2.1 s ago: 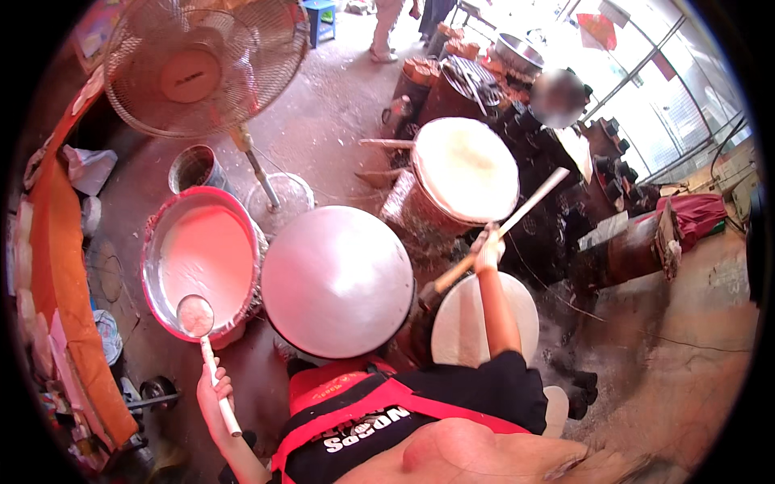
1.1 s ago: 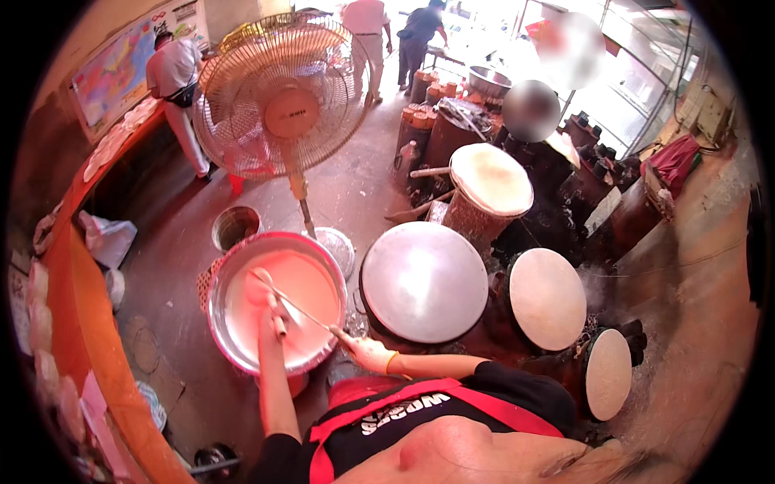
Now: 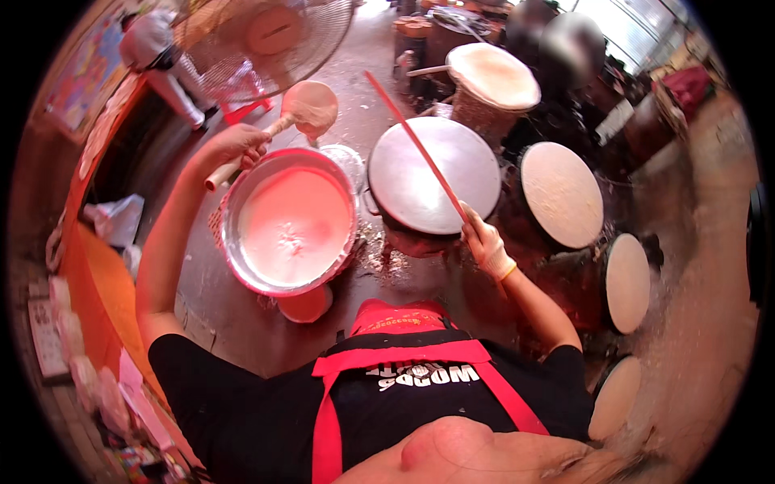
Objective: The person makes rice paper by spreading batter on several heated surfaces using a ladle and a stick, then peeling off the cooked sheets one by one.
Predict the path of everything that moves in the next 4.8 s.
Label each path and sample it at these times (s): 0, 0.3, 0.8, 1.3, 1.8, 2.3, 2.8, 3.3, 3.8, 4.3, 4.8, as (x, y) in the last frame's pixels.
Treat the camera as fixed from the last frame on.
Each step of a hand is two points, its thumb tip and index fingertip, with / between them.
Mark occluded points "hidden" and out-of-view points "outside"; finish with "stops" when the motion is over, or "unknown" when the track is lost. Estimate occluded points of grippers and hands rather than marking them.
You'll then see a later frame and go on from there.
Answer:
long-handled ladle: (279, 126) (422, 98) (454, 158) (425, 101) (340, 231) (315, 256) (336, 277) (353, 297) (354, 312) (351, 275) (299, 296)
flat wooden spreading stick: (436, 172) (472, 130) (491, 205) (485, 206) (464, 198) (450, 188) (448, 196) (449, 193) (463, 179) (484, 201) (391, 202)
left hand: (270, 133)/(269, 143) (407, 114)/(410, 100) (456, 175)/(450, 165) (433, 138)/(424, 145) (356, 252)/(353, 258) (338, 270)/(341, 271) (360, 286)/(363, 293) (382, 305)/(380, 299) (388, 323)/(382, 314) (379, 296)/(377, 287) (322, 321)/(325, 311)
right hand: (466, 227)/(463, 204) (493, 175)/(488, 150) (496, 244)/(499, 229) (482, 217)/(483, 209) (465, 199)/(467, 192) (456, 193)/(456, 185) (458, 202)/(454, 194) (467, 200)/(458, 194) (486, 185)/(476, 180) (500, 218)/(493, 213) (395, 216)/(390, 212)

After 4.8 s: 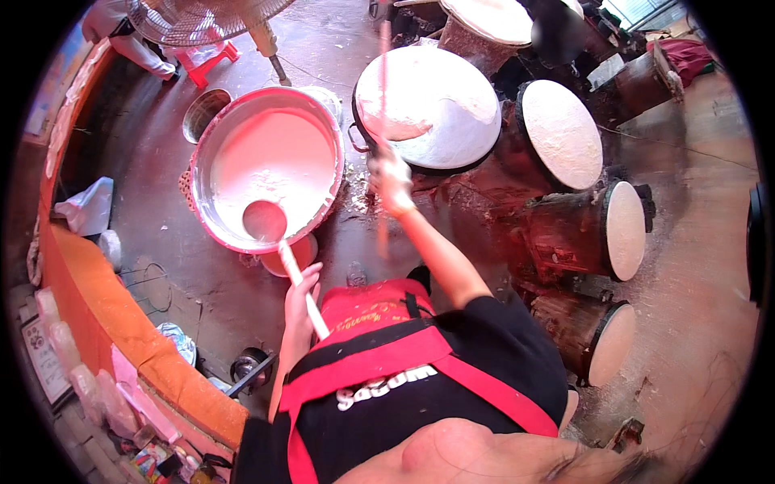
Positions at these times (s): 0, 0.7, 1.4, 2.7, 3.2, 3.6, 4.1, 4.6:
long-handled ladle: (286, 252) (277, 267) (325, 243) (398, 197) (391, 180) (411, 139) (384, 168) (306, 154)
flat wooden spreading stick: (383, 136) (426, 162) (421, 186) (497, 159) (477, 168) (449, 178) (460, 174) (432, 132)
left hand: (314, 277)/(317, 266) (302, 293)/(305, 281) (352, 273)/(355, 261) (409, 225)/(406, 225) (399, 195)/(394, 202) (418, 151)/(416, 150) (387, 176)/(386, 181) (309, 166)/(313, 173)
right hand: (388, 151)/(382, 147) (425, 158)/(419, 160) (434, 194)/(426, 188) (484, 173)/(483, 164) (484, 189)/(482, 178) (459, 193)/(453, 184) (471, 203)/(471, 189) (441, 144)/(441, 135)

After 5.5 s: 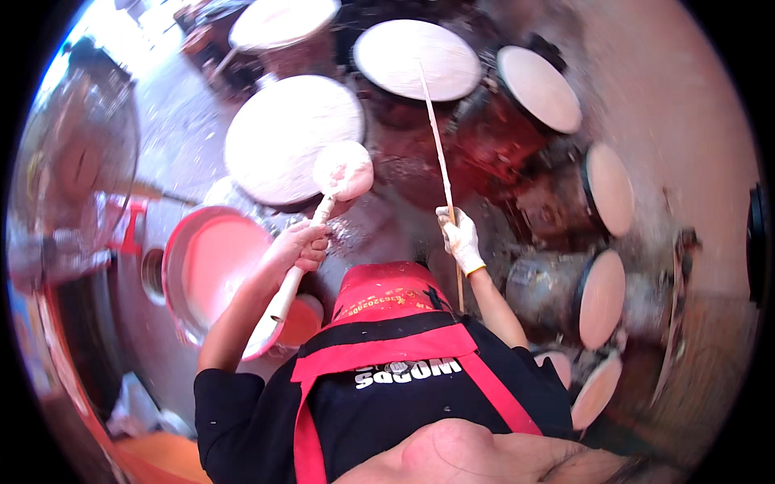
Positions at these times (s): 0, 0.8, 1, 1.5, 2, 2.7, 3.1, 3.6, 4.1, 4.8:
long-handled ladle: (323, 211) (590, 173) (595, 159) (599, 103) (610, 126) (652, 202) (653, 195) (631, 202) (647, 189) (587, 131)
flat wooden spreading stick: (444, 179) (592, 246) (595, 224) (586, 146) (682, 229) (578, 436) (550, 418) (604, 291) (612, 221) (608, 199)
round rice paper sheet: (609, 189) (609, 189) (609, 189) (609, 189) (649, 214) (608, 404) (596, 392) stops
left hand: (323, 228)/(325, 229) (582, 172)/(581, 181) (588, 154)/(589, 164) (594, 103)/(595, 111) (606, 129)/(603, 131) (653, 192)/(653, 206) (655, 187)/(653, 191) (627, 204)/(624, 204) (641, 173)/(642, 175) (584, 145)/(580, 144)
right hand: (441, 218)/(439, 213) (578, 262)/(575, 263) (584, 237)/(580, 239) (584, 172)/(590, 174) (672, 234)/(670, 233) (585, 427)/(582, 425) (557, 416)/(558, 413) (597, 297)/(594, 294) (605, 219)/(611, 222) (609, 201)/(607, 201)

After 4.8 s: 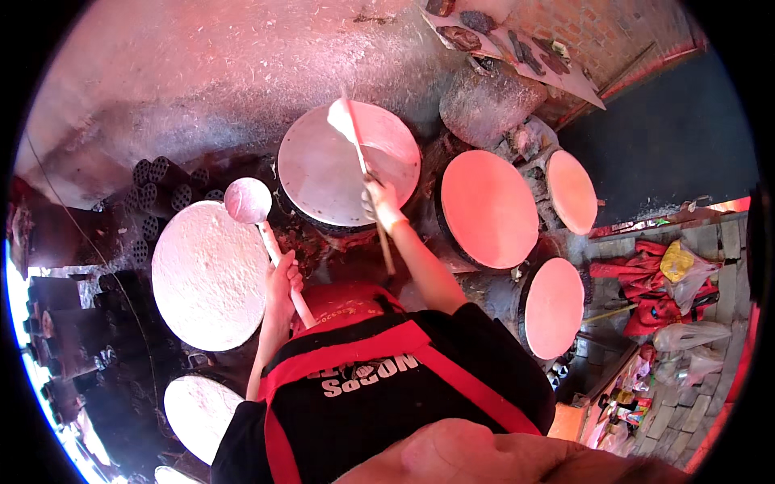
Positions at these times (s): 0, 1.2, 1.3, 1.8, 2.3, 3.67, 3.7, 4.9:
long-handled ladle: (268, 237) (295, 291) (297, 294) (335, 318) (316, 286) (304, 340) (308, 338) (339, 285)
flat wooden spreading stick: (366, 175) (381, 174) (403, 158) (377, 153) (397, 203) (378, 238) (384, 236) (414, 212)
left hand: (292, 250)/(291, 259) (320, 295)/(320, 291) (324, 297)/(323, 292) (363, 317)/(356, 314) (339, 302)/(336, 297) (330, 360)/(327, 354) (333, 357)/(330, 351) (359, 301)/(357, 299)
right hand: (370, 181)/(368, 174) (401, 179)/(390, 173) (403, 162)/(396, 158) (393, 163)/(381, 161) (414, 217)/(405, 212) (386, 252)/(382, 251) (389, 247)/(385, 245) (403, 215)/(401, 203)

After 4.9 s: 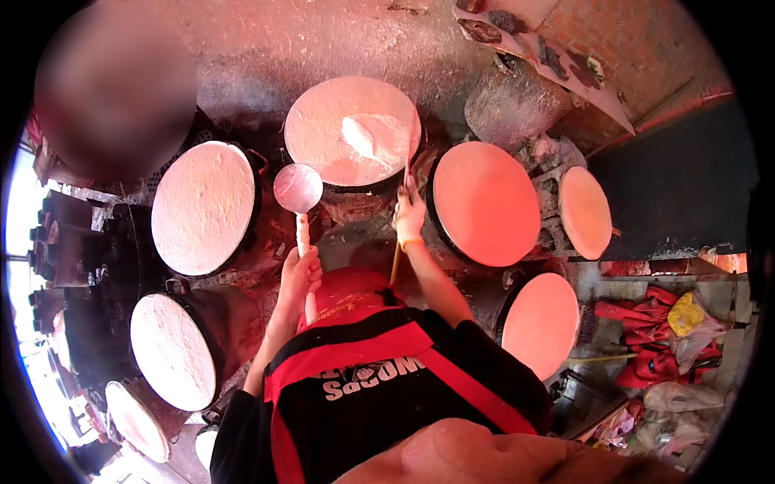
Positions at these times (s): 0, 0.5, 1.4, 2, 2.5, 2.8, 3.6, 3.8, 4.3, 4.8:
long-handled ladle: (303, 230) (299, 221) (293, 220) (299, 386) outside outside outside outside (381, 379) (372, 255)
flat wooden spreading stick: (404, 188) (379, 188) (352, 217) (314, 208) (276, 459) (278, 462) (285, 401) (336, 356) (461, 304) (449, 234)
left hand: (317, 250)/(317, 249) (308, 232)/(309, 233) (300, 228)/(298, 229) (305, 386)/(308, 383) outside outside outside outside (363, 408)/(382, 398) (367, 273)/(373, 271)
right hand: (392, 188)/(393, 177) (388, 206)/(386, 192) (369, 233)/(368, 216) (331, 230)/(323, 220) (286, 454)/(274, 448) (285, 462)/(275, 451) (311, 414)/(300, 400) (351, 372)/(353, 373) (453, 328)/(451, 329) (457, 257)/(470, 243)

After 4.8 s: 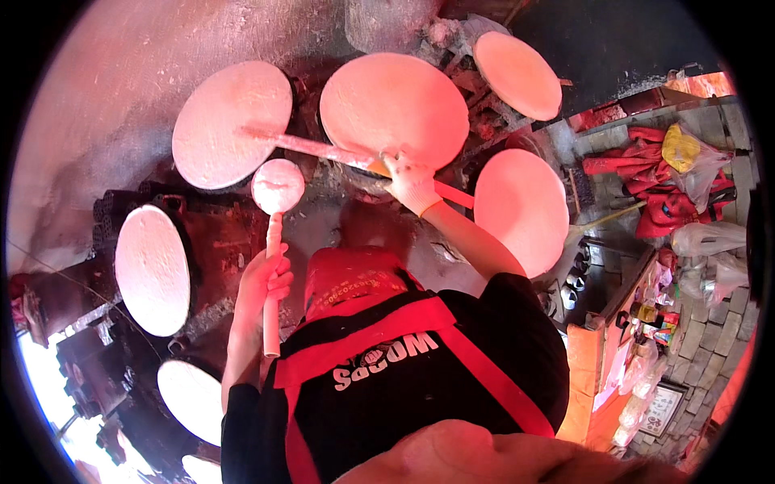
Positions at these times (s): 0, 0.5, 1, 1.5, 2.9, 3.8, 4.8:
long-handled ladle: (274, 232) (282, 179) (352, 189) (377, 147) (304, 134) (276, 205) (304, 251)
flat wooden spreading stick: (363, 162) (526, 27) (524, 122) (544, 122) (406, 147) (425, 142) (421, 136)
round rice paper sheet: (394, 111) (463, 43) (509, 73) (516, 73) stops
left hand: (277, 252)/(285, 246) (281, 196)/(291, 192) (338, 209)/(359, 196) (369, 166)/(376, 166) (311, 148)/(311, 158) (298, 217)/(300, 217) (326, 255)/(324, 247)
right hand: (384, 181)/(390, 160) (525, 47)/(521, 45) (541, 104)/(537, 105) (545, 132)/(533, 133) (410, 138)/(420, 131) (426, 143)/(425, 134) (450, 149)/(435, 138)

